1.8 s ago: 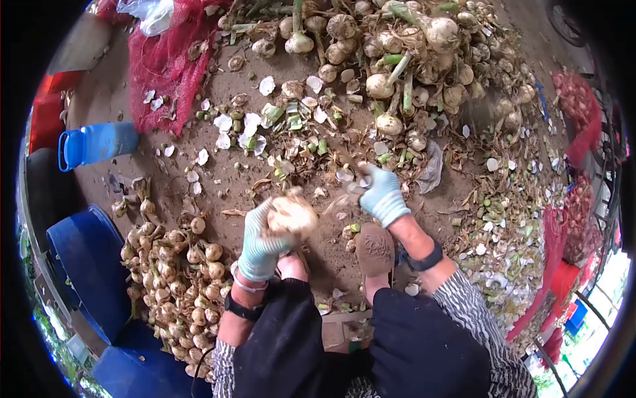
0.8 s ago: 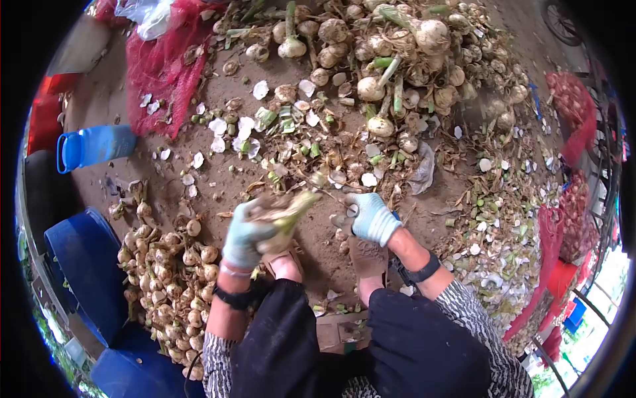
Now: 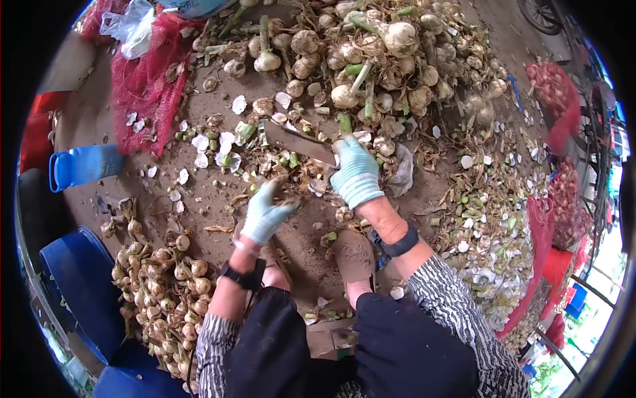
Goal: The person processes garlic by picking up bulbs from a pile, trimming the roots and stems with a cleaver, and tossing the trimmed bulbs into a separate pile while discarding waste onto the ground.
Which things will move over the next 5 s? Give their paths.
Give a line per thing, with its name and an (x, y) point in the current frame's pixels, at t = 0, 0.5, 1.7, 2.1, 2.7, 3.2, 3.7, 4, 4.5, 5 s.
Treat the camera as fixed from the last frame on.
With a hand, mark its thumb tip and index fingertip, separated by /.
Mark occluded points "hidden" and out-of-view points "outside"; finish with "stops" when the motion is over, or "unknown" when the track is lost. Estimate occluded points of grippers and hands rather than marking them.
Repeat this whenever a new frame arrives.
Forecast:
steel cleaver: (300, 144) (304, 125) (328, 193) (275, 205) (347, 152) (355, 135) (271, 200) (273, 213) (259, 216) (285, 183)
white garlic bulb with short stalk: (329, 152) (296, 178) (272, 239) (233, 193) (128, 292) hidden hidden hidden hidden hidden
small dirty garlic bulb: (385, 146) (385, 146) (385, 146) (385, 146) (385, 146) (315, 189) (284, 190) (281, 197) (268, 203) (229, 202)
left hand: (296, 205)/(284, 178) (308, 204)/(287, 171) (287, 241)/(282, 210) (227, 205)/(240, 185) (121, 310)/(125, 279) (318, 216)/(303, 176) (285, 215)/(280, 196) (274, 215)/(262, 193) (255, 214)/(259, 197) (216, 216)/(217, 214)
right hand: (328, 165)/(332, 151) (313, 155)/(310, 160) (325, 207)/(326, 200) (288, 235)/(300, 230) (360, 178)/(369, 169) (346, 180)/(334, 177) (304, 231)/(314, 207) (306, 229)/(310, 216) (293, 229)/(291, 218) (288, 198)/(288, 202)

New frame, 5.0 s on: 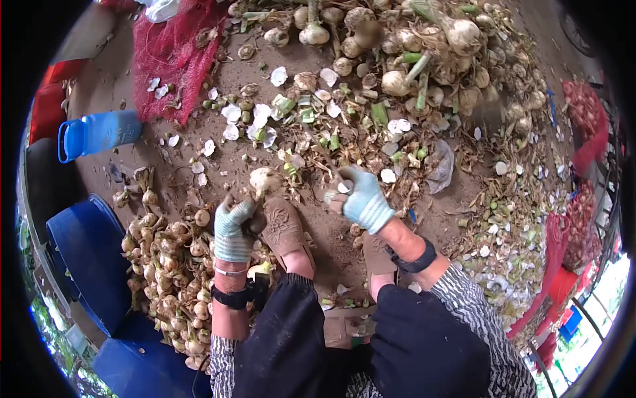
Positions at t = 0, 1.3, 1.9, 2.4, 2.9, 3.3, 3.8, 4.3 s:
steel cleaver: (328, 167) (285, 222) (291, 141) (521, 169) (494, 75) (490, 106) (463, 110) (458, 129)
small dirty garlic bulb: (263, 181) (284, 201) hidden hidden hidden hidden hidden hidden
brownish garlic bulb with stalk: (471, 99) (471, 99) (471, 99) (471, 99) (471, 99) (467, 119) (432, 132) (416, 176)
left hand: (250, 196)/(250, 195) (283, 229)/(287, 219) (180, 183)/(171, 167) (422, 236)/(433, 199) (371, 211)/(365, 203) (402, 232)/(389, 215) (393, 171)/(404, 123) (439, 177)/(424, 160)
right hand: (329, 184)/(328, 187) (330, 221)/(328, 211) (298, 196)/(294, 189) (499, 177)/(499, 178) (480, 99)/(480, 99) (481, 116)/(478, 115) (445, 122)/(442, 125) (442, 160)/(438, 157)

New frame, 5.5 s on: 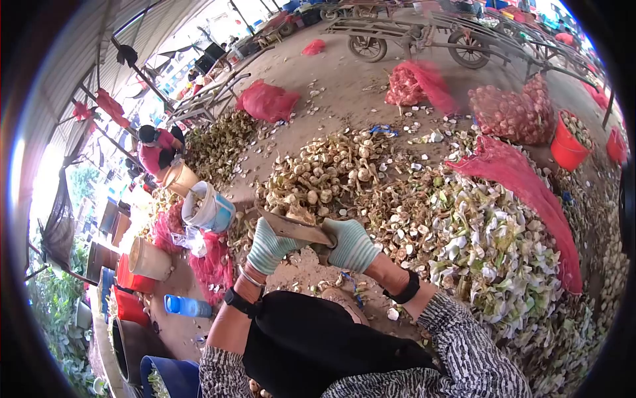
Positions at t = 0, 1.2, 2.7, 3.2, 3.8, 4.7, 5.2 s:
steel cleaver: (294, 229) (277, 203) (288, 180) (264, 228) (288, 254) (292, 227) (316, 247)
brownish garlic bulb with stalk: (298, 216) (215, 227) hidden hidden hidden hidden hidden
large garlic bulb with thick green stalk: hidden hidden (288, 202) (274, 237) (275, 239) (287, 257) (283, 257)
left hand: (306, 242)/(295, 212) (189, 233)/(203, 216) (286, 258)/(282, 257) (276, 242)/(283, 244) (285, 249)/(281, 242) (280, 249)/(294, 250) (291, 264)/(290, 260)
right hand: (318, 251)/(320, 237) (273, 236)/(274, 231) (291, 198)/(296, 197) (280, 238)/(278, 233) (303, 248)/(301, 244) (300, 241)/(299, 240) (322, 249)/(325, 245)

